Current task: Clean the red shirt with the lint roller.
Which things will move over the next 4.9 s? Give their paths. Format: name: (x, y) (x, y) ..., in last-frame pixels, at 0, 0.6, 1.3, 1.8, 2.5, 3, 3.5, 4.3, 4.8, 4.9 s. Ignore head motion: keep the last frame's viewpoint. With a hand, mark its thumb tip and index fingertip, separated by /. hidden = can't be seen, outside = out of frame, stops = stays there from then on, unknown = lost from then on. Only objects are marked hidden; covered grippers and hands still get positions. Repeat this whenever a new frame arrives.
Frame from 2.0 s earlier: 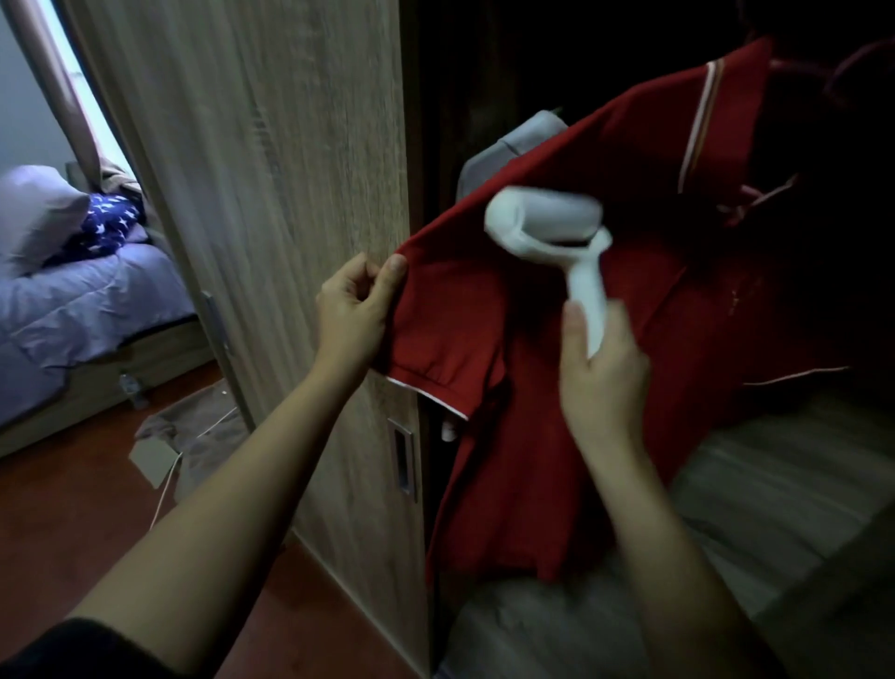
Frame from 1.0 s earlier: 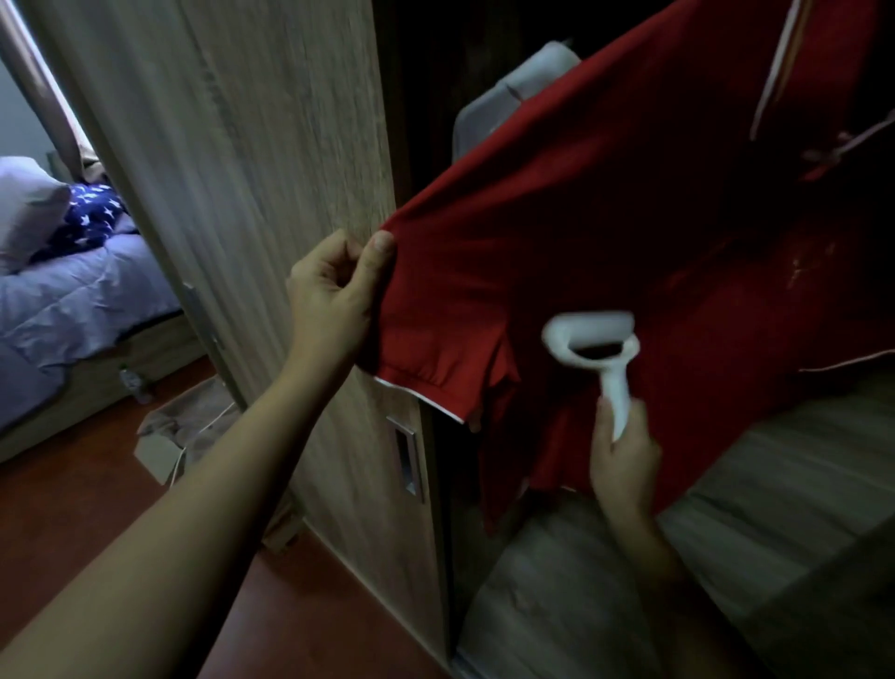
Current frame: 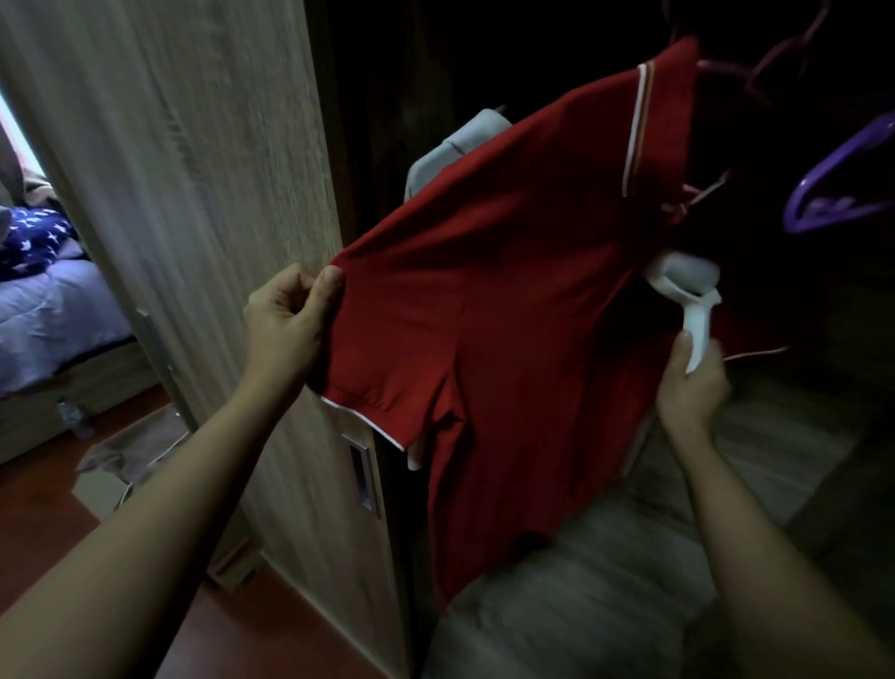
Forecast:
white lint roller: (688, 291) (534, 414) (489, 453) (523, 294) (442, 353) (521, 345) (625, 331) (562, 407) (705, 416) (732, 435)
red polo shirt with white trim: (545, 308) (550, 300) (552, 306) (571, 302) (547, 313) (558, 301) (552, 298) (574, 319) (644, 345) (644, 345)
left hand: (331, 264)/(319, 308) (332, 265)/(317, 307) (334, 265)/(317, 306) (336, 265)/(319, 308) (333, 265)/(318, 306) (334, 265)/(317, 308) (335, 262)/(320, 309) (383, 341)/(368, 369) (555, 456)/(532, 424) (565, 442)/(537, 395)
right hand: (683, 341)/(681, 353) (555, 442)/(552, 454) (501, 500)/(512, 505) (535, 358)/(536, 375) (459, 410)/(470, 423) (522, 417)/(533, 425) (628, 377)/(630, 388) (571, 455)/(579, 469) (716, 477)/(718, 497) (742, 500)/(743, 518)

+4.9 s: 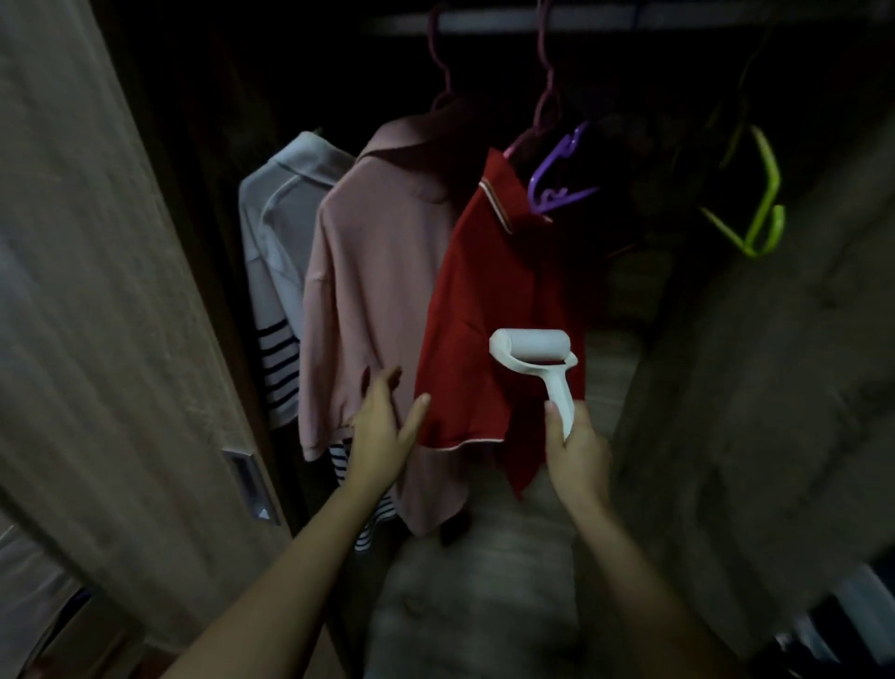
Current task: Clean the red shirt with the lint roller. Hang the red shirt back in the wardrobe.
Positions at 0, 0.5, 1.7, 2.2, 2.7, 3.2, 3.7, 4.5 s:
white lint roller: (538, 363) (674, 616) hidden hidden hidden hidden hidden hidden
left hand: (425, 397)/(398, 366) (518, 576)/(503, 504) unknown
right hand: (550, 405)/(555, 419) outside unknown

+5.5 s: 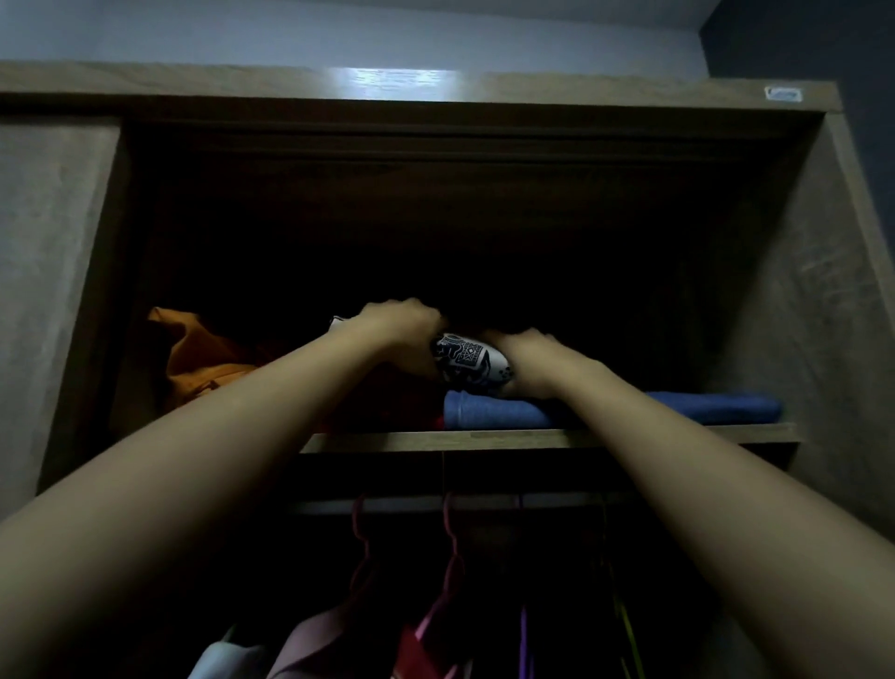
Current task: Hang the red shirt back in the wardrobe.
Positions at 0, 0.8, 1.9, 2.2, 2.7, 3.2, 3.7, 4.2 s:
black and white patterned garment: (470, 360) (620, 366) (640, 386) stops
red polo shirt with yellow trim: (392, 406) (392, 406) (405, 391) (392, 334) (353, 239) outside hidden hidden
left hand: (440, 370)/(437, 336) (569, 388)/(578, 358) (391, 415)/(405, 354) (380, 280)/(382, 243) (289, 141)/(277, 95) (287, 579)/(293, 455) unknown
right hand: (494, 383)/(481, 346) (682, 332)/(633, 309) (514, 510)/(496, 363) (534, 452)/(503, 363) (539, 453)/(510, 361) outside/(576, 337) unknown

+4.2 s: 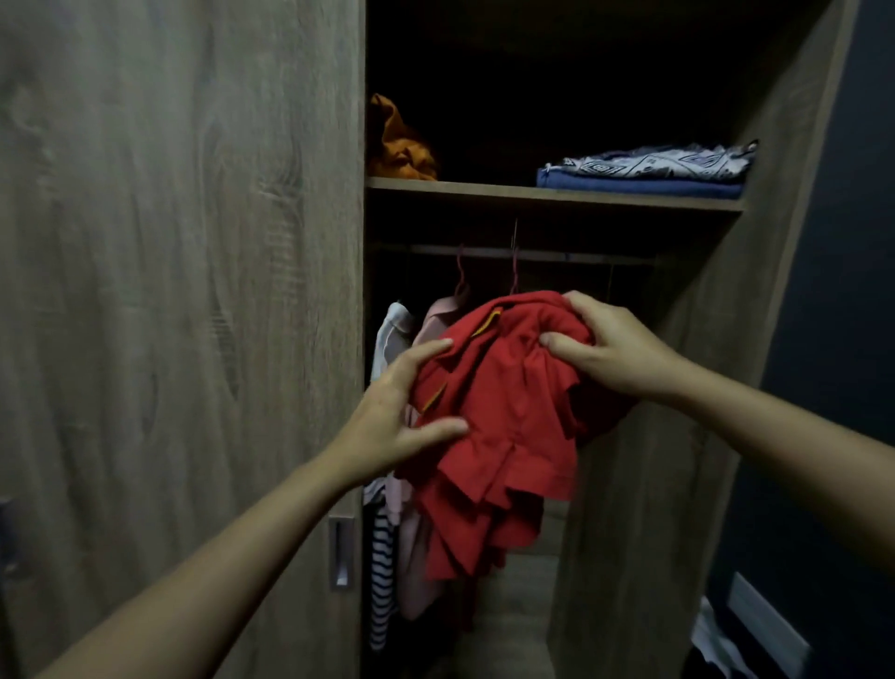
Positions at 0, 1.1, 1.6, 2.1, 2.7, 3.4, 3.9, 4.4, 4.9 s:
red polo shirt with yellow trim: (496, 420) (518, 445) (538, 437) (491, 446) (456, 577) (391, 576) (449, 538) (579, 585) (654, 585)
left hand: (464, 413)/(453, 348) (452, 499)/(430, 405) (462, 593)/(417, 458) (386, 454)/(393, 431) (457, 380)/(460, 369) (412, 319)/(415, 309) (432, 320)/(430, 316) (423, 427)/(480, 415) (498, 404)/(551, 397)
right hand: (539, 342)/(540, 326) (574, 349)/(559, 309) (589, 343)/(568, 310) (563, 336)/(548, 305) (475, 422)/(495, 420) (416, 434)/(418, 399) (533, 360)/(517, 319) (694, 425)/(645, 418) (782, 428)/(718, 436)

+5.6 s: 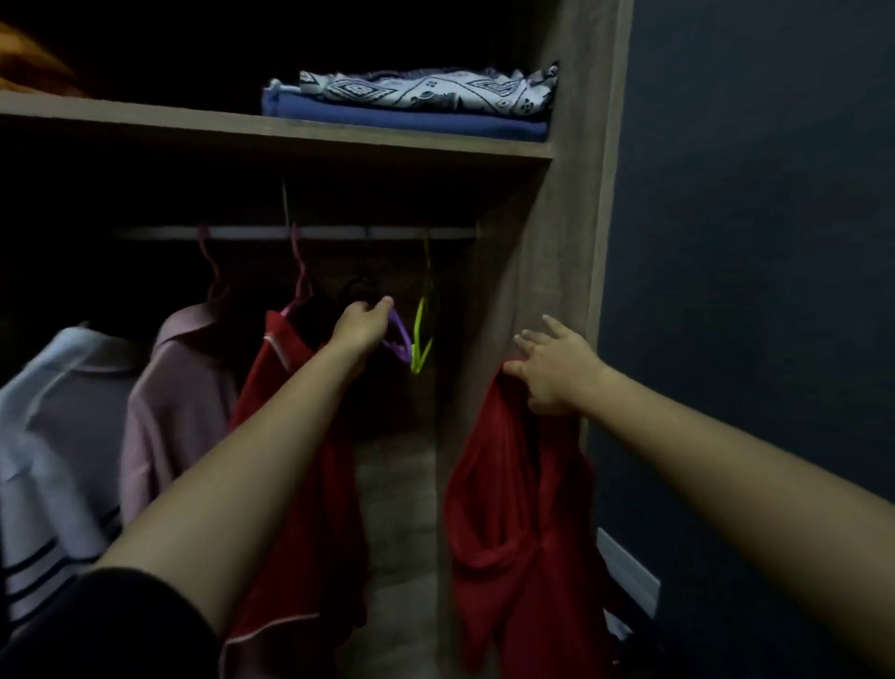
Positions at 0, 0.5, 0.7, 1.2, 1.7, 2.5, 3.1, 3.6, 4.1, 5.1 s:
red polo shirt with white trim: (301, 518) (301, 518) (301, 518) (301, 518) (301, 518) (301, 518) (301, 518) (301, 518) (301, 518) (277, 449)
red polo shirt with yellow trim: (524, 539) (525, 519) (529, 522) (518, 564) (514, 675) outside outside outside outside (380, 430)
purple plastic hanger: (397, 333) (417, 329) (404, 331) (336, 402) (365, 567) (451, 530) (458, 490) (371, 460) (382, 474) (362, 262)
left hand: (389, 293)/(381, 314) (396, 288)/(390, 293) (393, 287)/(380, 274) (272, 471)/(267, 437) (268, 653)/(263, 604) outside (311, 615)/(299, 547) (120, 562)/(145, 530) (227, 611)/(203, 590) (301, 327)/(288, 323)
right hand: (523, 391)/(498, 353) (529, 390)/(509, 351) (529, 388)/(512, 351) (523, 411)/(507, 360) (476, 478)/(437, 418) (509, 486)/(530, 459) (496, 483)/(507, 474) (534, 436)/(517, 452) (337, 511)/(328, 509) (357, 309)/(356, 284)

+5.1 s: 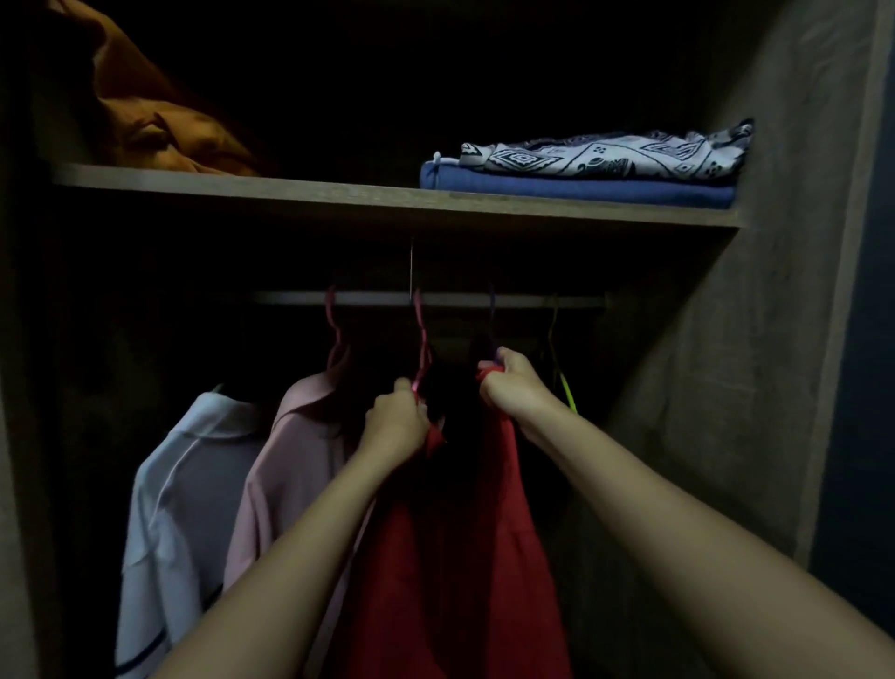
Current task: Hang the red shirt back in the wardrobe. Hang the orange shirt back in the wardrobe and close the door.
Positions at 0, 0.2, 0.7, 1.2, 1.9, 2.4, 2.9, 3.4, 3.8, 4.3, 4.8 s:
red polo shirt with white trim: (399, 560) (389, 534) outside stops
red polo shirt with yellow trim: (515, 546) (475, 530) (501, 434) stops
orange shirt: (161, 123) (161, 123) (161, 123) (227, 167) (321, 113) outside outside outside outside outside outside
left hand: (420, 403)/(405, 396) (412, 400)/(394, 397) (411, 304)/(383, 332) (274, 136)/(220, 122) (292, 131)/(289, 37) (632, 454)/(586, 502) outside (840, 535)/(745, 601) (780, 504)/(729, 564) (669, 432)/(645, 526) (534, 651)/(482, 638)
right hand: (485, 390)/(480, 358) (475, 365)/(465, 350) (441, 347)/(452, 329) (395, 208)/(439, 146) (387, 218)/(439, 38) (671, 504)/(614, 469) outside outside outside outside outside

